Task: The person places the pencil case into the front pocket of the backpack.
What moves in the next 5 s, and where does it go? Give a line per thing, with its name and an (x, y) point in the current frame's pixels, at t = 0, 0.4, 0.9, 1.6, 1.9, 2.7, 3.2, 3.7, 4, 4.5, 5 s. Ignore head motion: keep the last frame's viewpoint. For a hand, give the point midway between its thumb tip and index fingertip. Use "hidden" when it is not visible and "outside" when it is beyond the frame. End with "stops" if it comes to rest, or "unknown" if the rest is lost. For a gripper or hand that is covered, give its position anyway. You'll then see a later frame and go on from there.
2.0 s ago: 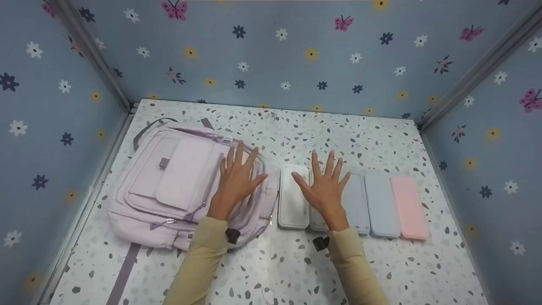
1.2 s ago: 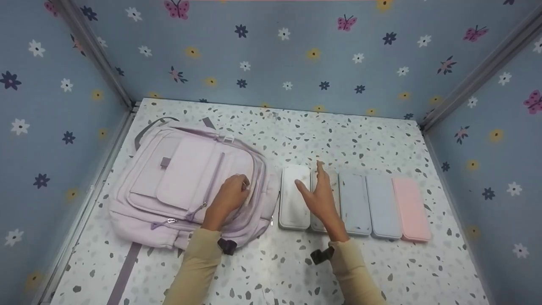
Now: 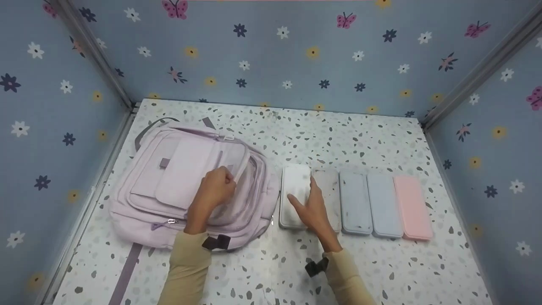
white pencil case: (295, 196) (295, 196) (294, 196) (294, 195) (293, 195) (297, 188) (299, 186) (301, 180) (301, 177) (293, 173) (280, 170)
left hand: (225, 177) (203, 164) (195, 162) (189, 161) (186, 161) stops
right hand: (295, 181) (294, 188) (293, 195) (279, 208) (279, 208) (293, 199) (296, 195) (299, 191) (299, 189) (295, 186) (287, 185)

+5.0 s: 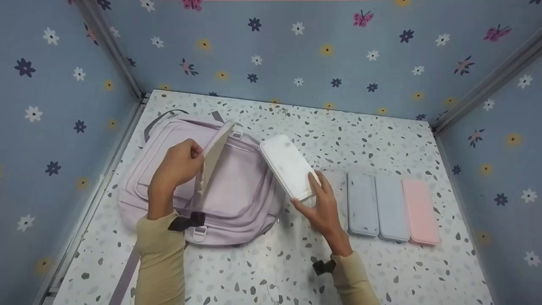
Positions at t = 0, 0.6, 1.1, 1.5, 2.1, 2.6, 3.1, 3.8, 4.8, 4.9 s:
white pencil case: (290, 168) (269, 173) (258, 179) (254, 176) (233, 169) (229, 166) (227, 166) stops
right hand: (296, 183) (278, 185) (266, 187) (266, 184) (247, 174) (239, 167) (237, 166) (228, 166) (253, 166) (258, 166)

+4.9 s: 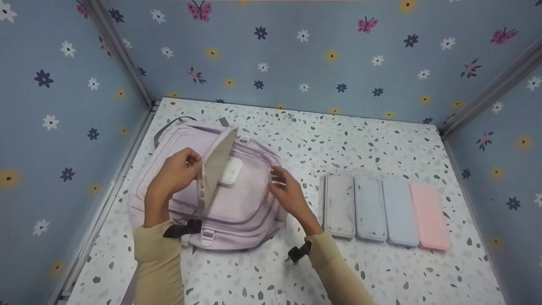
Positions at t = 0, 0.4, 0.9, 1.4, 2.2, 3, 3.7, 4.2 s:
gray pencil case: (340, 205) (340, 205) (340, 205) (340, 205) (335, 203) (336, 200) (330, 190) (311, 187)
right hand: (265, 171) (287, 176) (317, 190) (339, 207) (325, 214) (330, 213) (330, 204) (316, 199)

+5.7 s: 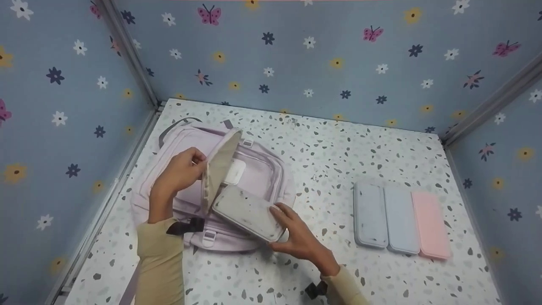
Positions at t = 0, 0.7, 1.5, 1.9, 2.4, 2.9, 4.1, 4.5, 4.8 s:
gray pencil case: (249, 213) (242, 208) (230, 199) (228, 197) stops
right hand: (264, 222) (255, 210) (236, 196) (234, 196) (230, 196) (235, 191) (306, 190) (329, 198) (339, 205)

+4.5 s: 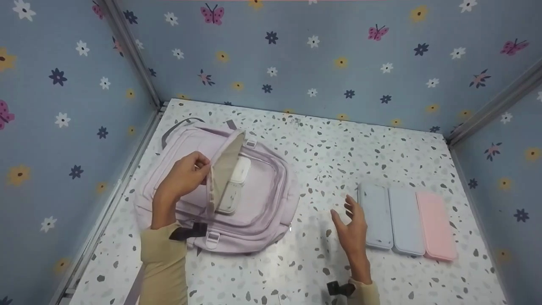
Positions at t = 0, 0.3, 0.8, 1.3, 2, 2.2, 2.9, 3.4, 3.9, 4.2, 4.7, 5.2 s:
scuffed light blue pencil case: (376, 215) (376, 215) (376, 215) (373, 212) (374, 212) (376, 210) (374, 198) (364, 186) (339, 177) (325, 175) (299, 178) (273, 184)
right hand: (333, 200) (343, 206) (367, 217) (369, 227) (367, 228) (369, 225) (369, 216) (361, 204) (343, 194) (332, 191) (309, 192) (285, 194)

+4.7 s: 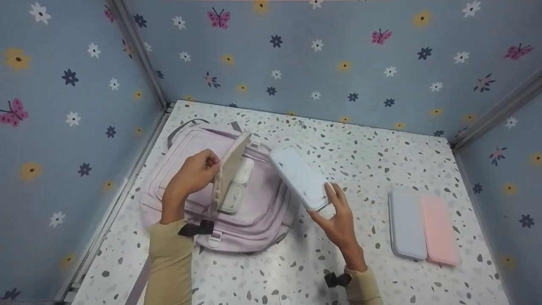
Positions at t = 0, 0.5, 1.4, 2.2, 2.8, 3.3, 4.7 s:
scuffed light blue pencil case: (301, 178) (275, 183) (263, 176) (251, 172) (251, 172) (251, 171) (248, 170)
left hand: (214, 161) (215, 161) (224, 161) (227, 164) stops
right hand: (311, 193) (287, 194) (281, 183) (256, 171) (260, 176) (259, 176) unknown

